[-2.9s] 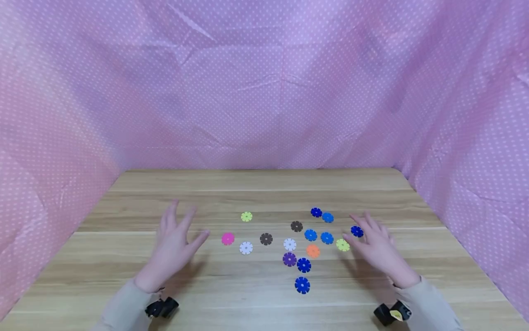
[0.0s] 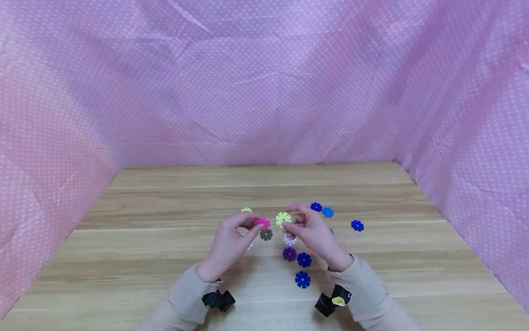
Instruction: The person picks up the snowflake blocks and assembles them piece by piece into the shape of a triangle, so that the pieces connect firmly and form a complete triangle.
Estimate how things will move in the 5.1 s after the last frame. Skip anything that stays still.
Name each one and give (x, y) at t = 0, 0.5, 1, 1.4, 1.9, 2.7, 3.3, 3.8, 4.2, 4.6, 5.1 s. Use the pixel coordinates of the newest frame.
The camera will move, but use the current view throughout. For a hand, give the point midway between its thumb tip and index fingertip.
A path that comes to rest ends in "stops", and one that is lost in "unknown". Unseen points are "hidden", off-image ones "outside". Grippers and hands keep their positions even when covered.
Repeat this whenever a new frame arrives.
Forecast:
yellow-green snowflake block: (283, 220) (280, 221) (280, 223) (277, 226) (276, 225) (270, 228) stops
light blue snowflake block: (331, 232) (331, 232) (331, 232) (331, 232) (331, 232) (331, 232) (331, 232) (327, 232) (328, 229) (326, 229) (306, 231)
right hand: (282, 220) (277, 222) (276, 222) (274, 227) (280, 224) (318, 219) (322, 230) (320, 233) (323, 235) (321, 234) (302, 235)

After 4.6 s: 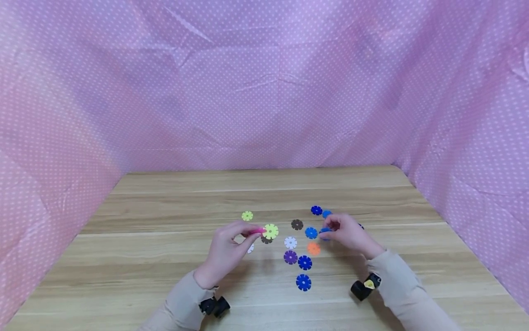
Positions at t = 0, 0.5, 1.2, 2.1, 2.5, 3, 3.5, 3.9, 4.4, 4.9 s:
pink snowflake block: (260, 231) (260, 231) (263, 232) (264, 235) (265, 237) (267, 239) (266, 235) (264, 234) (257, 234) (256, 233)
yellow-green snowflake block: (271, 232) (272, 231) (274, 233) (275, 236) (277, 238) (277, 240) (278, 237) (277, 236) (268, 235) (267, 234)
light blue snowflake block: (326, 231) (305, 232) (290, 228) (289, 234) (289, 236) (289, 238) (290, 233) (290, 233) (282, 232) (281, 232)
left hand: (258, 235) (260, 235) (263, 236) (266, 239) (267, 241) (268, 243) (267, 240) (267, 238) (258, 238) (256, 237)
right hand: (321, 236) (302, 237) (288, 234) (285, 237) (286, 240) (287, 243) (285, 239) (294, 235) (306, 239) (310, 247)

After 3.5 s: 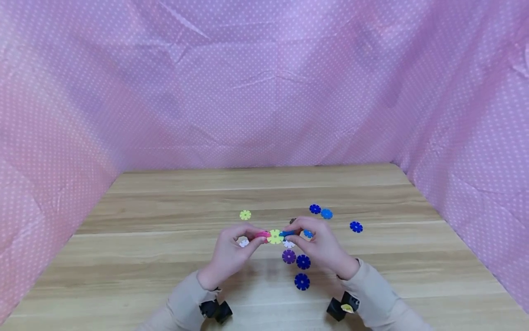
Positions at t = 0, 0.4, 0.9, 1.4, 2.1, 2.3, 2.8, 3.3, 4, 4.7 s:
pink snowflake block: (264, 234) (262, 234) (254, 234) (253, 233) (253, 234) (252, 234) (251, 233) (250, 232) (254, 230) (257, 234)
yellow-green snowflake block: (275, 236) (274, 236) (265, 234) (264, 234) (264, 235) (263, 234) (262, 234) (261, 233) (265, 232) (268, 234)
light blue snowflake block: (287, 234) (287, 234) (279, 233) (277, 232) (276, 233) (275, 233) (275, 231) (275, 230) (279, 229) (280, 231)
orange snowflake block: (311, 248) (311, 248) (311, 248) (311, 248) (312, 248) (313, 248) (312, 243) (303, 239) (294, 229) (293, 229)
left hand: (265, 240) (264, 237) (256, 237) (254, 237) (253, 237) (252, 237) (252, 237) (251, 237) (255, 235) (258, 237)
right hand: (283, 239) (292, 235) (304, 239) (308, 246) (309, 254) (308, 254) (307, 252) (298, 239) (291, 227) (289, 228)

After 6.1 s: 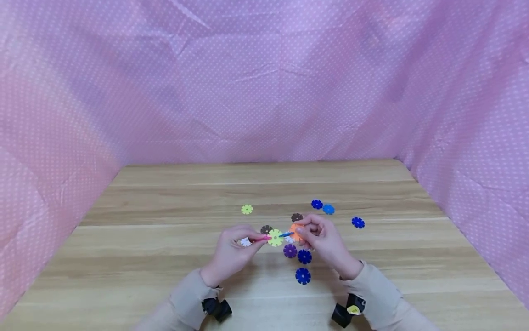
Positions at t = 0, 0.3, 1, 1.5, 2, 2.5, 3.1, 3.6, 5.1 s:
pink snowflake block: (265, 238) (265, 235) (254, 237) (249, 239) (245, 239) (244, 240) (242, 240) (243, 241) (246, 242)
yellow-green snowflake block: (275, 238) (275, 236) (264, 238) (258, 238) stops
light blue snowflake block: (286, 235) (286, 233) (275, 236) (269, 236) stops
orange snowflake block: (297, 234) (298, 232) (287, 235) (281, 236) stops
dark blue snowflake block: (304, 257) (304, 257) (304, 257) (304, 257) (304, 257) (304, 257) (305, 254) (300, 239) (292, 234)
left hand: (265, 244) (265, 240) (278, 238) (271, 241) (268, 239) (267, 240) (267, 242) (267, 241) (271, 239)
right hand: (294, 232) (294, 230) (285, 236) (296, 228) (300, 250) (300, 257) (302, 259) (297, 242) (289, 238)

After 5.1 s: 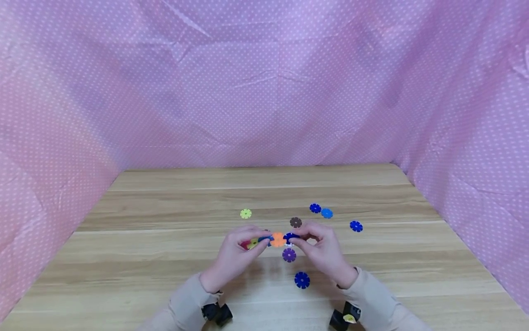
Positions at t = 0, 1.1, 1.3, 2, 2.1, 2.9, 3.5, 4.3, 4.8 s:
pink snowflake block: (246, 245) (260, 244) (265, 253) (263, 248) (263, 246) (256, 233) (255, 226) (263, 233) (264, 234)
yellow-green snowflake block: (254, 243) (271, 240) (273, 248) (269, 238) (268, 236) (256, 221) (253, 215) (261, 221) (262, 221)
light blue snowflake block: (265, 239) (281, 236) (282, 240) (275, 229) (274, 226) (257, 210) (252, 204) (261, 210) (262, 210)
orange snowflake block: (278, 239) (291, 231) (291, 234) (282, 219) (280, 215) (257, 198) (252, 193) (260, 199) (262, 199)
dark blue snowflake block: (290, 236) (301, 227) (299, 227) (288, 210) (286, 207) (258, 189) (251, 183) (259, 189) (261, 189)
light blue snowflake block: (310, 229) (310, 229) (310, 229) (310, 229) (310, 229) (309, 229) (295, 224) (279, 228) (279, 230)
left hand: (270, 241) (263, 244) (264, 255) (261, 249) (260, 245) (253, 232) (252, 226) (260, 231) (261, 232)
right hand: (288, 241) (300, 224) (298, 224) (307, 217) (308, 222) (304, 234) (292, 229) (276, 233) (275, 234)

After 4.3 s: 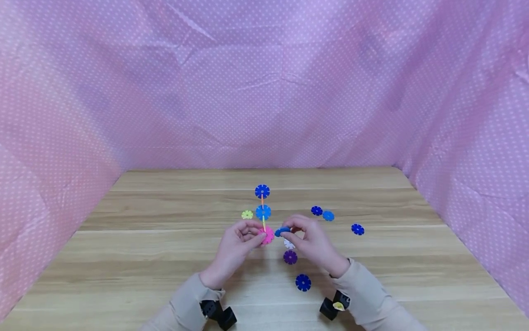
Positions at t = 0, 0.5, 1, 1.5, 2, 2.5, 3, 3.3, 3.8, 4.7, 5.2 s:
light blue snowflake block: (283, 231) (283, 233) (279, 233) (278, 234) (280, 235) (281, 238) (279, 239) (275, 237) (273, 235) stops
right hand: (279, 236) (278, 236) (276, 236) (277, 236) (280, 237) (282, 241) (283, 240) (291, 238) (289, 238) (283, 246) (286, 246)

